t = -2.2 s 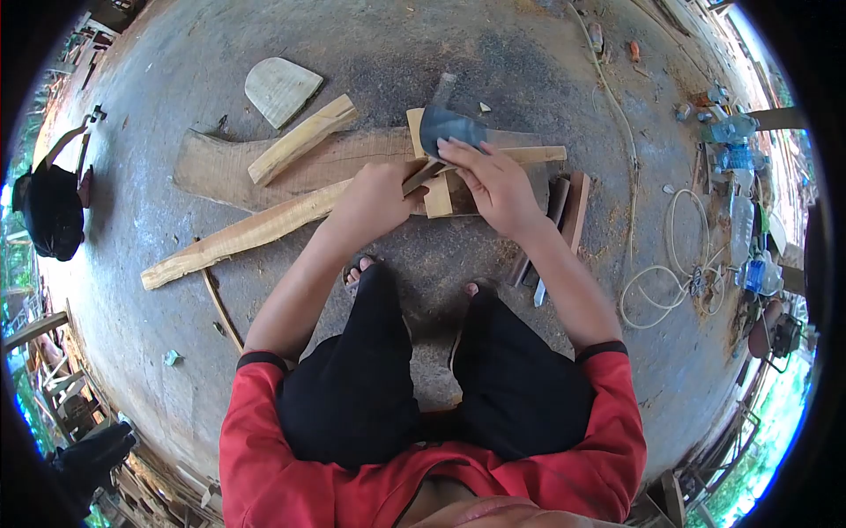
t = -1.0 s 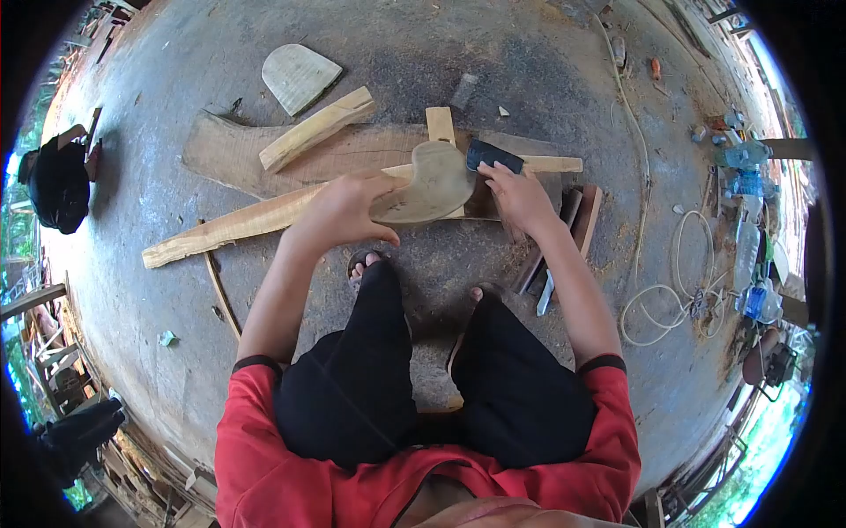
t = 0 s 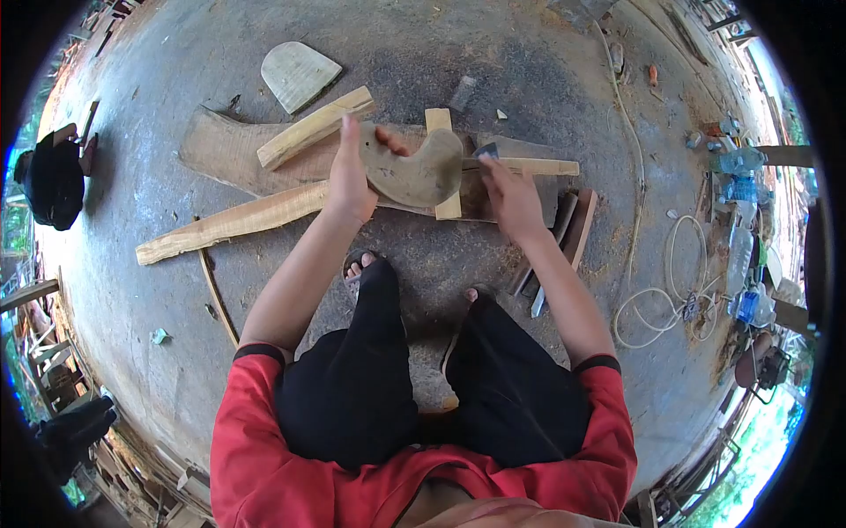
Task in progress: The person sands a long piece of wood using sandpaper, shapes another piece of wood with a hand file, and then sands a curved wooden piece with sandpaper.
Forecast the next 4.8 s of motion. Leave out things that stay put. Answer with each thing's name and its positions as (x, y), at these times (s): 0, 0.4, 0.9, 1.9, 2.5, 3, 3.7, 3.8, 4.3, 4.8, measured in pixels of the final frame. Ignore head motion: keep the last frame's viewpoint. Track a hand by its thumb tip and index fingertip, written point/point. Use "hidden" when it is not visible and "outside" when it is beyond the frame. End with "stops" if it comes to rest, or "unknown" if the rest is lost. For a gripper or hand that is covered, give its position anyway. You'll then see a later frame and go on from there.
curved wooden piece: (412, 178) (399, 188) (394, 181) (420, 195) (427, 195) (425, 195) (413, 179) (411, 179) (420, 167) (454, 166)
dark sandpaper sheet: (485, 153) (432, 176) (414, 181) (440, 137) (457, 126) (445, 128) (459, 137) (460, 140) (453, 152) (495, 154)
left hand: (343, 116)/(384, 134) (327, 124)/(370, 146) (326, 116)/(366, 139) (361, 121)/(400, 153) (373, 118)/(408, 156) (392, 124)/(419, 157) (402, 134)/(393, 134) (390, 127)/(380, 133) (438, 166)/(417, 158) (438, 182)/(433, 178)
right hand: (490, 181)/(485, 156) (435, 212)/(423, 188) (436, 217)/(412, 195) (446, 171)/(436, 153) (469, 152)/(458, 146) (459, 155)/(452, 145) (474, 167)/(469, 155) (476, 169)/(468, 156) (471, 184)/(465, 168) (502, 168)/(506, 187)

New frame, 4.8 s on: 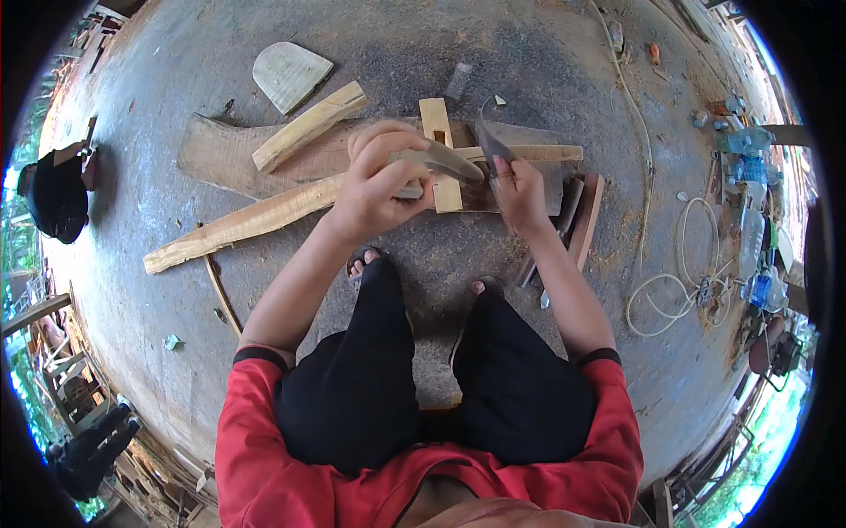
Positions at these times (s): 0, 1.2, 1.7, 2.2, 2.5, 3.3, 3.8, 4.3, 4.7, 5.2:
curved wooden piece: (443, 160) (397, 149) (428, 167) (419, 159) (427, 160) (412, 148) (407, 144) (395, 140) stops
dark sandpaper sheet: (492, 143) (452, 135) (463, 119) (459, 108) (470, 123) (487, 119) (463, 139) (472, 170) (463, 128) (466, 127)
left hand: (427, 177)/(421, 174) (382, 183)/(384, 184) (406, 208)/(399, 199) (405, 197)/(395, 190) (402, 194)/(393, 189) (366, 170)/(345, 167) (429, 187)/(402, 119) (446, 194)/(428, 129) unknown
right hand: (499, 157)/(506, 177) (450, 170)/(447, 137) (469, 142)/(462, 117) (460, 148)/(451, 121) (478, 145)/(473, 122) (491, 144)/(496, 147) (468, 166)/(455, 145) (482, 197)/(468, 176) (468, 155)/(457, 135) (469, 152)/(458, 131)

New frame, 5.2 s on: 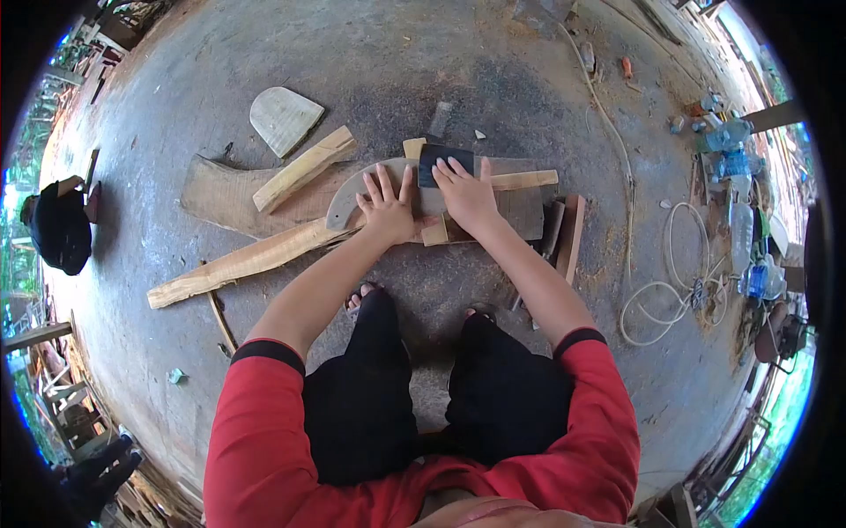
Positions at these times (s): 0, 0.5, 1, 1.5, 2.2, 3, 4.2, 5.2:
curved wooden piece: (378, 182) (376, 185) (373, 185) (383, 186) (373, 184) (389, 193) (395, 199) (395, 195)
dark sandpaper sheet: (446, 164) (458, 193) (453, 182) (456, 185) (445, 166) (439, 169) stops
left hand: (437, 222)/(406, 169) (433, 219)/(404, 168) (434, 221)/(407, 168) (392, 210)/(363, 171) (359, 191)/(350, 175) (378, 232)/(360, 195) (387, 236)/(374, 187) (392, 234)/(374, 188)
right hand: (450, 187)/(439, 168) (463, 217)/(450, 198) (460, 205)/(448, 185) (460, 210)/(451, 192) (445, 192)/(440, 172) (440, 192)/(429, 177) (435, 183)/(427, 164) (441, 196)/(430, 172)

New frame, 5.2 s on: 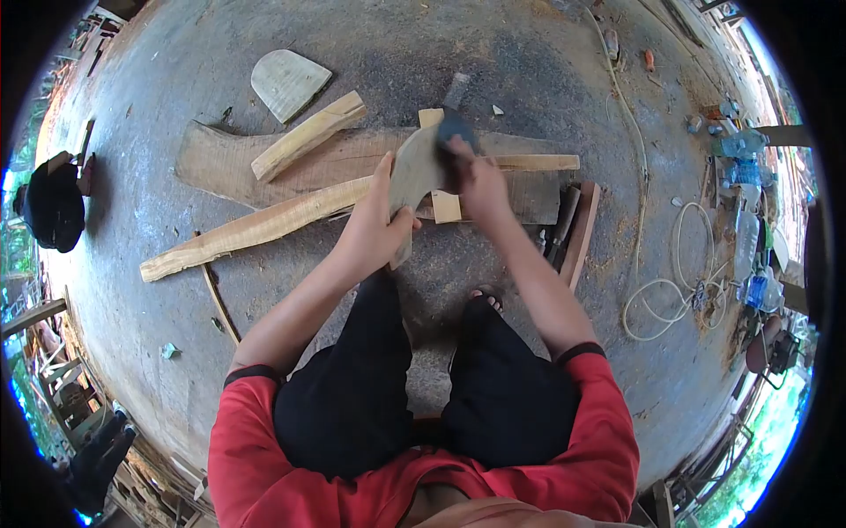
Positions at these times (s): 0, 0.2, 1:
curved wooden piece: (414, 169) (438, 162) (413, 171)
dark sandpaper sheet: (455, 140) (412, 170) (457, 157)
left hand: (408, 212)/(390, 159) (408, 203)/(403, 143) (406, 216)/(402, 167)
right hand: (460, 172)/(450, 145) (433, 205)/(410, 176) (468, 195)/(450, 167)

